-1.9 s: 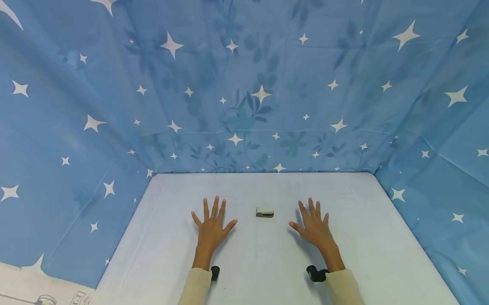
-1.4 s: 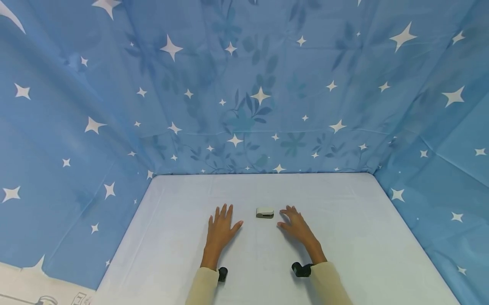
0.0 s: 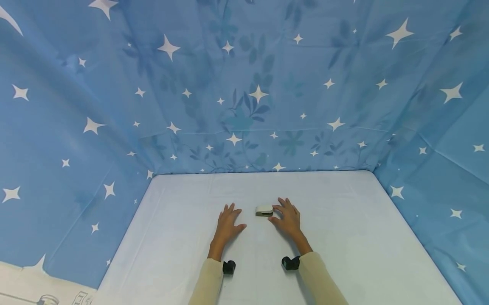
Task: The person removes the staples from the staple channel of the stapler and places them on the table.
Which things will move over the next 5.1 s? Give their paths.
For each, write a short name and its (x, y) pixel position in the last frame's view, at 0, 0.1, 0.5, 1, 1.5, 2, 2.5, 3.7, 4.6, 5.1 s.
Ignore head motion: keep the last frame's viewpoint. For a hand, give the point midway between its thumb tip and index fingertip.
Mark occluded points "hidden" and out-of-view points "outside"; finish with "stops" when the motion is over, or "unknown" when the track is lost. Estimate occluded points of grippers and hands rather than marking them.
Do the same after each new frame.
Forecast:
left hand: (247, 219) (247, 219) (248, 218) (257, 215) (262, 213) (266, 211) stops

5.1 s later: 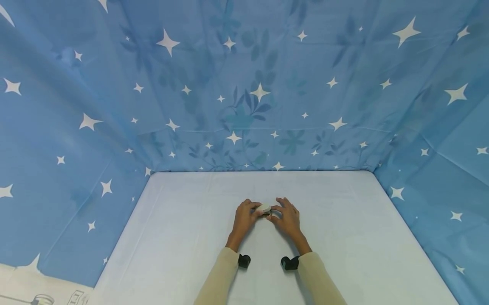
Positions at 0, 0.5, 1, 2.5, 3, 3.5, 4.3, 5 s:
left hand: (267, 210) (264, 209) (263, 209) (256, 211) stops

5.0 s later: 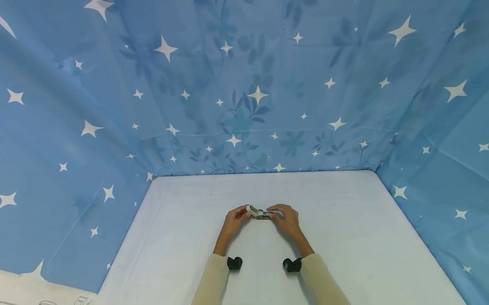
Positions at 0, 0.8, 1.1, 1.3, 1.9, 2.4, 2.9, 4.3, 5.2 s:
strip of metal staples: (267, 213) hidden hidden hidden hidden (265, 214) (266, 212) (278, 206) (303, 207)
right hand: (272, 213) (270, 217) (270, 217) (269, 217) (269, 217) (269, 215) (270, 214) (282, 206) (308, 209)

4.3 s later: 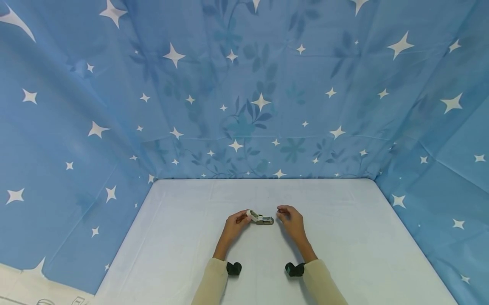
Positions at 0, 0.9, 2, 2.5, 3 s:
strip of metal staples: (278, 211) (303, 213) (311, 213) stops
right hand: (282, 211) (308, 214) (316, 216) stops

